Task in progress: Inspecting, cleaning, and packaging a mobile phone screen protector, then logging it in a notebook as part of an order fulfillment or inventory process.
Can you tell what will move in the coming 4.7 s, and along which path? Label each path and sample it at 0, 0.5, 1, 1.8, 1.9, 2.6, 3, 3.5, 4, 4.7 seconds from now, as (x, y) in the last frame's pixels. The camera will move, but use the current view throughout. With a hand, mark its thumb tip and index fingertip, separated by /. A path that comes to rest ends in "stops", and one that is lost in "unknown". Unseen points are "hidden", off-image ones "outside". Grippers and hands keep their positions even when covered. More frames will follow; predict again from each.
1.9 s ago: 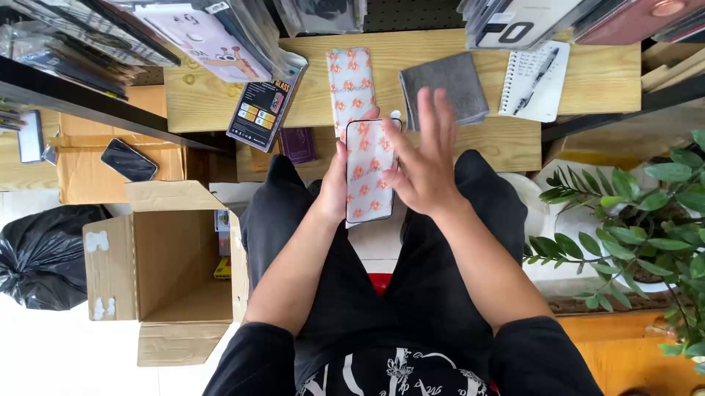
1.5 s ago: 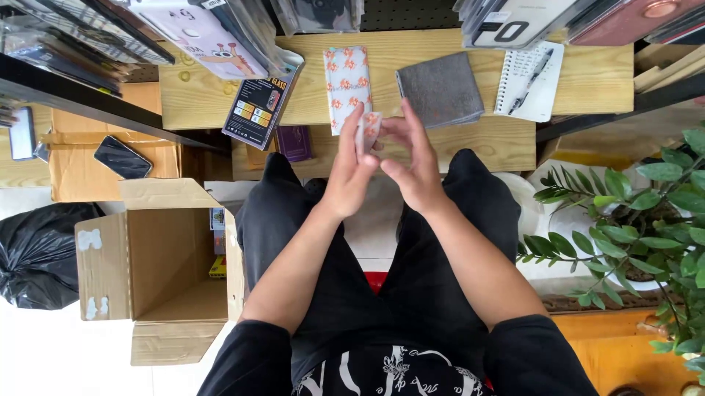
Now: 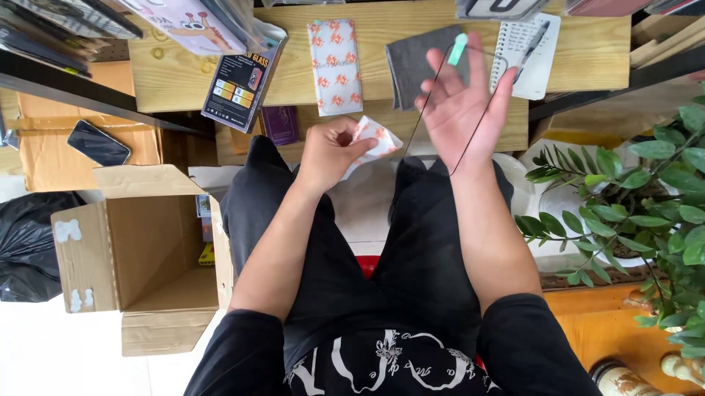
white paper sleeve with orange print: (372, 144) (384, 161) (388, 192) (323, 166) (323, 166) (351, 136) (364, 111) (243, 80) (241, 76) (248, 86)
white paper sleeve with orange print: (335, 67) (335, 67) (335, 67) (335, 67) (335, 67) (335, 67) (335, 67) (335, 67) (335, 67) (360, 162)
left hand: (376, 142)/(361, 146) (391, 160)/(375, 160) (407, 166)/(406, 171) (336, 114)/(357, 120) (330, 114)/(355, 119) (338, 111)/(330, 89) (334, 118)/(297, 96) (233, 106)/(229, 86) (268, 117)/(230, 89) (330, 153)/(371, 130)
right hand: (513, 73)/(471, 34) (510, 70)/(467, 34) (487, 72)/(442, 43) (409, 116)/(370, 100) (396, 127)/(374, 116) (354, 141)/(357, 141) (367, 119)/(372, 122) (364, 120)/(365, 126) (346, 105)/(353, 112) (383, 208)/(383, 207)

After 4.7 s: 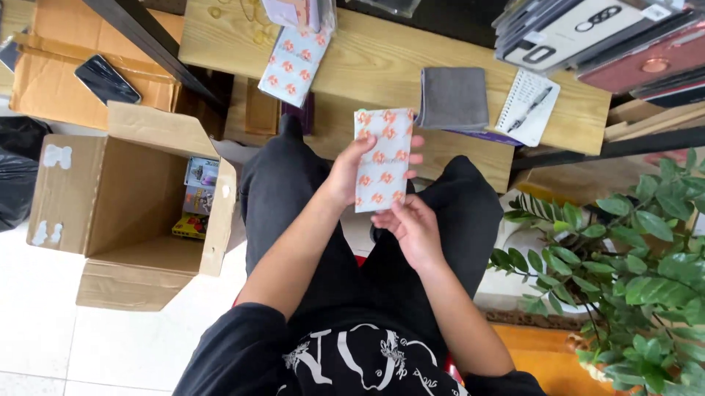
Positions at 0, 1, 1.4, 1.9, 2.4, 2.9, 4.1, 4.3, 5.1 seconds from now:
white paper sleeve with orange print: (381, 160) (382, 252) (387, 281) (388, 266) (369, 253) (369, 261) (358, 245) (349, 237) (343, 238)
black-rimmed glass screen protector: hidden (401, 226) (492, 194) (395, 276) (374, 268) (368, 282) (353, 265) (343, 255) (343, 258)
left hand: (377, 136)/(410, 128) (379, 236)/(424, 240) (388, 266)/(443, 257) (371, 236)/(435, 245) (343, 236)/(401, 212) (327, 240)/(406, 233) (310, 238)/(364, 193) (296, 227)/(348, 177) (298, 230)/(354, 188)
right hand: (395, 204)/(394, 204) (446, 239)/(391, 173) (605, 175)/(572, 104) (449, 249)/(419, 203) (381, 327)/(376, 260) (399, 342)/(407, 273) (331, 355)/(319, 289) (329, 371)/(311, 311) (324, 356)/(310, 299)

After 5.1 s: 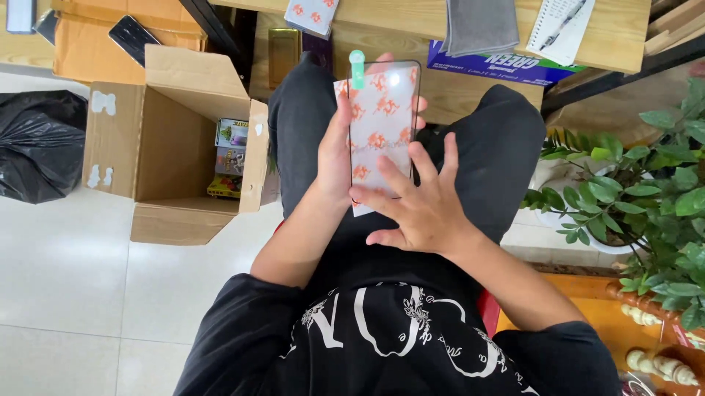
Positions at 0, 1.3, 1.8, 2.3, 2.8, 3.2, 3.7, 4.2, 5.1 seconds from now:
white paper sleeve with orange print: (378, 137) (403, 164) (407, 170) (407, 170) (403, 157) (377, 138) (378, 142) (413, 174) (426, 137)
black-rimmed glass screen protector: (383, 130) (406, 156) (410, 164) (412, 161) (409, 151) (381, 133) (378, 137) (418, 168) (462, 156)
left hand: (341, 91)/(391, 58) (375, 114)/(433, 91) (377, 122)/(443, 112) (377, 128)/(437, 137) (373, 115)/(418, 79) (342, 96)/(380, 58) (319, 79)/(410, 82) (376, 135)/(439, 100) (451, 172)/(424, 90)
right hand: (367, 245)/(350, 190) (437, 189)/(453, 106) (405, 198)/(394, 113) (434, 179)/(432, 96) (427, 180)/(435, 105) (366, 252)/(348, 197) (412, 221)/(417, 161) (433, 201)/(421, 137) (491, 141)/(462, 84)

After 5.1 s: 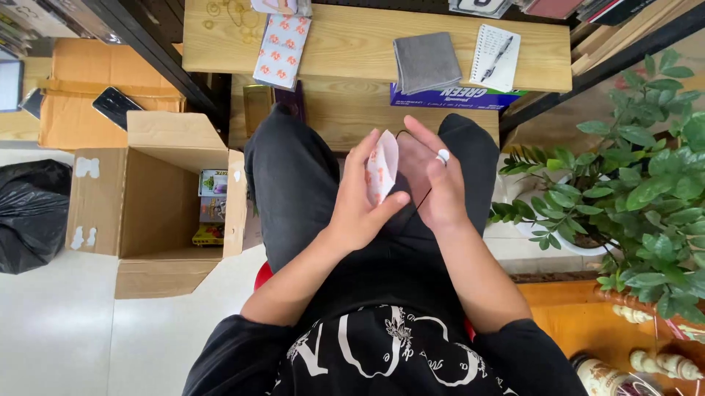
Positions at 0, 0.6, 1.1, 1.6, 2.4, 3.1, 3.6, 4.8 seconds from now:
white paper sleeve with orange print: (381, 168) (333, 168) (334, 169) (335, 169) (336, 170) (342, 175) (372, 199) (355, 183)
black-rimmed glass screen protector: (416, 181) (444, 186) (445, 183) (447, 170) (443, 176) (441, 178) (424, 169) (359, 164)
left hand: (408, 197)/(374, 130) (340, 160)/(326, 112) (342, 161)/(331, 111) (341, 161)/(334, 112) (342, 162)/(336, 114) (352, 170)/(344, 119) (374, 177)/(393, 149) (320, 142)/(364, 114)
right hand: (435, 166)/(409, 121) (522, 149)/(438, 122) (523, 143)/(440, 117) (524, 122)/(438, 103) (524, 133)/(433, 109) (522, 135)/(429, 111) (494, 114)/(425, 90) (372, 261)/(353, 212)

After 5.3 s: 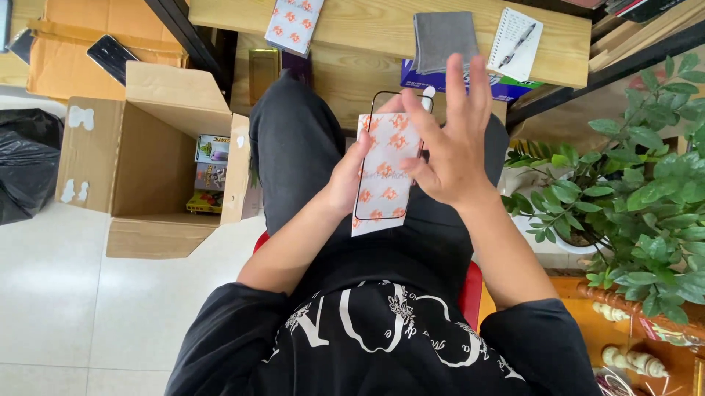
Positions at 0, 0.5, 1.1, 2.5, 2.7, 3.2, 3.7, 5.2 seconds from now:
white paper sleeve with orange print: (387, 173) (366, 153) (378, 164) (385, 160) (393, 143) (357, 142) (374, 142) (381, 145)
black-rimmed glass screen protector: (391, 156) (369, 134) (381, 147) (390, 152) (404, 141) (455, 150) (448, 142) hidden
left hand: (366, 132)/(406, 94) (329, 105)/(367, 63) (344, 111)/(388, 78) (363, 145)/(374, 84) (407, 165)/(379, 89) (358, 131)/(354, 82) (364, 113)/(368, 118) (376, 113)/(375, 124)
right hand: (406, 165)/(407, 95) (361, 246)/(341, 190) (383, 237)/(352, 188) (423, 169)/(439, 85) (401, 146)/(430, 82) (519, 124)/(474, 77) (509, 118)/(461, 74) (403, 125)/(387, 116)

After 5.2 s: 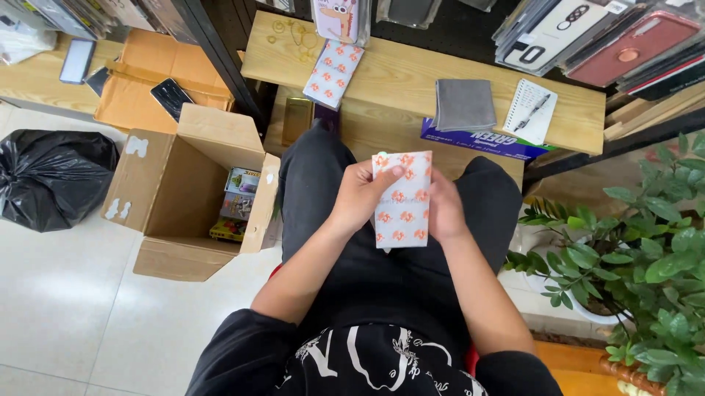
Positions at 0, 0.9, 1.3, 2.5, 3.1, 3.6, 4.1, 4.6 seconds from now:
white paper sleeve with orange print: (333, 73) (343, 61) (345, 60) (407, 153) (398, 138) (394, 139) hidden hidden
white paper sleeve with orange print: (401, 199) (410, 163) (418, 162) (434, 136) (413, 148) (407, 149) (418, 148) (447, 146)
black tempered glass retail box: (379, 60) (379, 60) (379, 60) (379, 60) (379, 60) (379, 60) (365, 61) (412, 85)
left hand: (399, 170)/(397, 179) (346, 101)/(329, 82) (339, 92)/(335, 82) (403, 151)/(406, 150) (397, 146)/(402, 144) (398, 149)/(401, 137) (359, 86)/(351, 69) (375, 136)/(371, 80)
right hand: (422, 184)/(409, 173) (404, 170)/(413, 185) (411, 166)/(417, 181) (423, 149)/(428, 150) (403, 160)/(408, 152) (400, 165)/(404, 158) (407, 161)/(410, 152) (431, 158)/(438, 142)

